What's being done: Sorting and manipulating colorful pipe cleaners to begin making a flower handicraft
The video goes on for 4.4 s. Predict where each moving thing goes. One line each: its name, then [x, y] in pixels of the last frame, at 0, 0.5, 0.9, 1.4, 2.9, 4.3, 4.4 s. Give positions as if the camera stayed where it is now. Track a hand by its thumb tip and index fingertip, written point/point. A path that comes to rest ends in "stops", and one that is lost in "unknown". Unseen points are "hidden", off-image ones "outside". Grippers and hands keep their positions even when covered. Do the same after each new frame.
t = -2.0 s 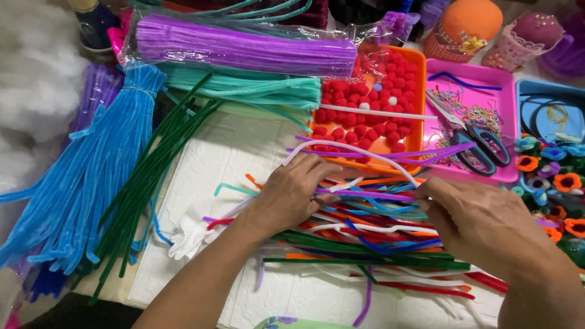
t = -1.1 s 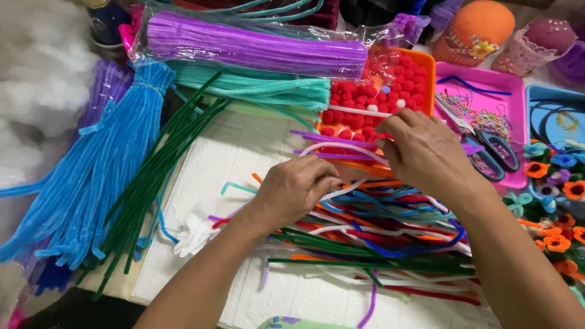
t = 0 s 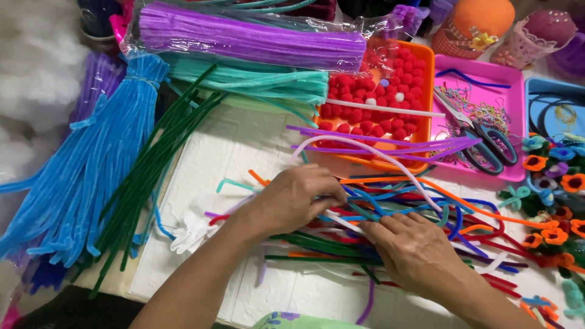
left hand: [337, 202]/[341, 201] [324, 190]/[342, 183] [338, 200]/[334, 191] [328, 192]/[322, 188] [331, 184]/[332, 185] [323, 165]/[334, 160] [328, 171]/[342, 168]
right hand: [372, 238]/[362, 227] [366, 267]/[353, 257] [376, 243]/[369, 234] [374, 256]/[360, 252] [380, 221]/[379, 209] [389, 235]/[383, 228] [375, 239]/[376, 237]

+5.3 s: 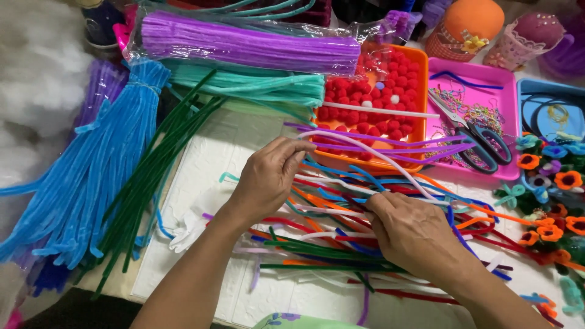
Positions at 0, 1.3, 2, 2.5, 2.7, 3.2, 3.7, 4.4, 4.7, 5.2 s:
purple pipe cleaner: [379, 139] [379, 139] [379, 139] [379, 139] [379, 139] [383, 138] [419, 124] [451, 182] [450, 213] [428, 242]
pale pink pipe cleaner: [334, 211] [346, 205] [357, 163] [373, 157] [377, 153] [380, 158] [377, 178] stops
pile of multicolored pipe cleaners: [366, 226] [365, 224] [373, 226] [373, 226] [373, 226] [373, 226] [373, 226] [373, 226] [373, 226] [378, 235]
left hand: [302, 154]/[314, 146] [315, 197]/[311, 194] [290, 152]/[290, 145] [302, 157]/[311, 144] [302, 157]/[311, 143] [301, 160]/[310, 140] [297, 152]/[307, 128] [345, 188]/[339, 186] [360, 191]/[365, 180] [349, 268]/[349, 246]
right hand: [373, 216]/[375, 213] [358, 211]/[353, 207] [406, 197]/[413, 200] [423, 172]/[434, 180] [431, 166]/[441, 178] [395, 143]/[392, 137] [421, 126]/[426, 135] [458, 183]/[454, 186] [415, 208]/[415, 201] [395, 239]/[396, 238]

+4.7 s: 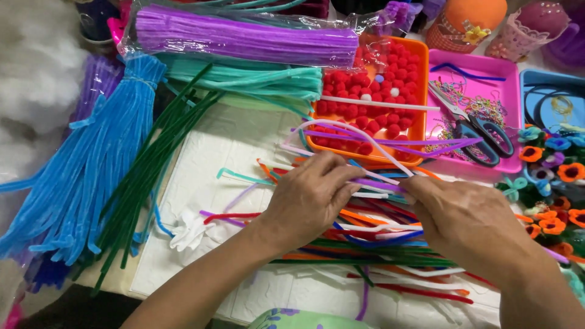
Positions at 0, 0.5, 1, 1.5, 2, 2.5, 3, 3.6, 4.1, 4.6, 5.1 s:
purple pipe cleaner: [448, 206] [426, 236] [437, 214] [430, 227] [427, 197] [431, 212] [420, 237] [414, 221] [415, 209] [417, 208] [410, 228]
arched pale pink pipe cleaner: [370, 140] [370, 140] [359, 155] [352, 175] [370, 143] stops
pale pink pipe cleaner: [375, 175] [375, 175] [374, 196] [370, 202] [374, 195] [373, 181] stops
pile of multicolored pipe cleaners: [375, 226] [375, 229] [376, 225] [376, 226] [376, 223] [376, 220] [375, 220] [373, 215] [373, 209] [374, 212] [370, 222]
left hand: [356, 184]/[362, 173] [347, 262]/[347, 240] [356, 282]/[366, 248] [358, 252]/[363, 246] [355, 260]/[363, 249] [353, 270]/[367, 259] [348, 236]/[356, 232] [349, 258]/[347, 255] [366, 278]/[359, 280] [357, 262]/[355, 256] [350, 243]/[346, 241]
right hand: [412, 201]/[413, 194] [393, 233]/[394, 232] [403, 200]/[392, 190] [395, 222]/[391, 216] [408, 194]/[397, 180] [396, 204]/[383, 189] [385, 234]/[390, 231] [387, 224]/[394, 218] [388, 213]/[396, 206] [390, 212]/[392, 196] [392, 226]/[372, 209]

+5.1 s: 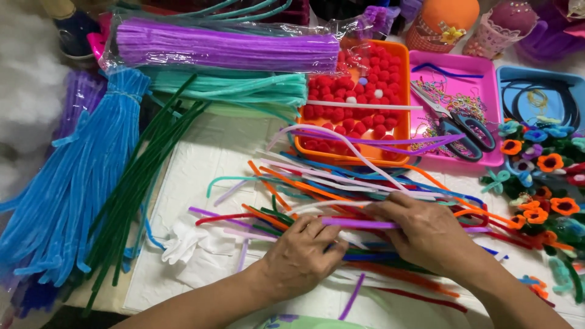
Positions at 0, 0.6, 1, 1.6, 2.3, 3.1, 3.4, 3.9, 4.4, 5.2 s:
purple pipe cleaner: [400, 226] [405, 214] [404, 245] [424, 199] [423, 202] [418, 198] [413, 198] [428, 199] [440, 190] [430, 210]
pile of multicolored pipe cleaners: [361, 222] [364, 229] [361, 231] [365, 235] [366, 237] [362, 232] [363, 233] [364, 241] [366, 232] [360, 230]
left hand: [342, 244]/[339, 242] [346, 269]/[342, 233] [358, 273]/[340, 234] [342, 279]/[333, 245] [344, 202]/[335, 179] [340, 202]/[320, 179] [340, 204]/[324, 173] [348, 213]/[333, 170] [361, 203]/[329, 173] [334, 205]/[324, 184]
right hand: [384, 225]/[364, 209] [398, 215]/[377, 192] [375, 247]/[357, 227] [401, 199]/[385, 173] [387, 198]/[380, 173] [374, 195]/[371, 167] [373, 197]/[376, 179] [399, 198]/[399, 178] [401, 184]/[404, 167] [385, 221]/[391, 205]

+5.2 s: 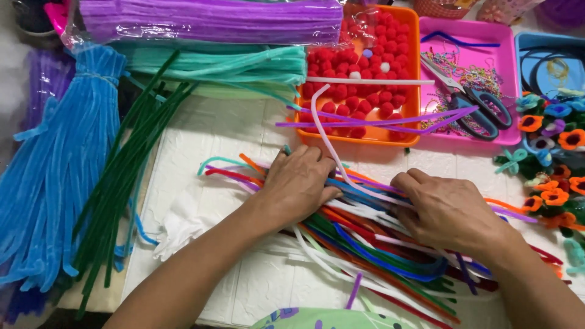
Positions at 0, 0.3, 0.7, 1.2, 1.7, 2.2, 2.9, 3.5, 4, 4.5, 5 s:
purple pipe cleaner: [443, 197] [437, 179] [452, 183] [440, 243] [464, 94] [516, 91] [497, 116] [474, 121] [485, 157] [459, 142] [462, 150]
straight white stick: [370, 81] [370, 81] [370, 81] [370, 81] [371, 86] [455, 68] [401, 76] [363, 89] [348, 160] [382, 171] [379, 188]
pile of multicolored pipe cleaners: [370, 222] [369, 213] [370, 212] [374, 206] stops
left hand: [339, 195]/[327, 172] [319, 171]/[316, 160] [327, 174]/[323, 150] [338, 297]/[340, 275] [352, 278]/[351, 280] [363, 230]/[366, 233] [341, 123]/[382, 78] [352, 73]/[369, 76] [371, 140]/[402, 156] [365, 170]/[377, 177] [391, 169]/[340, 177]
right hand: [394, 210]/[400, 193] [406, 175]/[409, 165] [441, 186]/[442, 163] [390, 248]/[387, 221] [399, 91]/[399, 80] [526, 81]/[524, 80] [470, 119]/[463, 109] [435, 131]/[421, 104] [441, 169]/[423, 172] [460, 147]/[434, 135] [439, 159]/[414, 160]

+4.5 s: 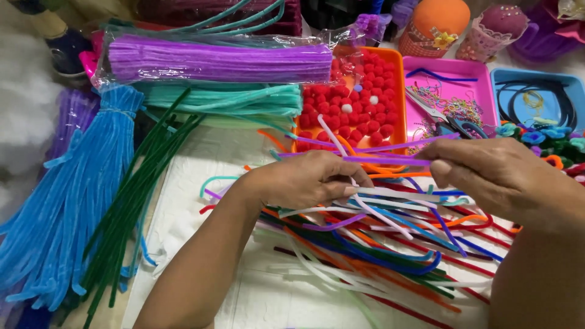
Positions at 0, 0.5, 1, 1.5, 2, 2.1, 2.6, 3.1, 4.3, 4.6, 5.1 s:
purple pipe cleaner: [439, 164] [441, 171] [436, 172] [398, 168] [372, 163] [369, 161] [436, 177] [389, 177] [377, 168] [392, 185] [378, 165]
straight white stick: [370, 191] [365, 206] [366, 207] [372, 202] [361, 152] [357, 148] [341, 147] [355, 177] [340, 157] [365, 183] [357, 162]
left hand: [354, 190]/[366, 197] [374, 189]/[330, 197] [374, 206]/[340, 213] [380, 207]/[374, 205] [374, 160]/[366, 154] [369, 152]/[358, 142] [356, 150]/[360, 139] [381, 185]/[369, 187] [345, 157]/[345, 162] [377, 193]/[381, 186] [372, 168]/[380, 156]
right hand: [439, 168]/[417, 158] [421, 179]/[399, 181] [417, 182]/[397, 189] [402, 173]/[386, 171] [384, 158]/[383, 165] [381, 156]/[368, 154] [375, 172]/[384, 173] [391, 175]/[396, 180] [386, 177]/[399, 182] [400, 171]/[412, 188] [381, 155]/[372, 168]

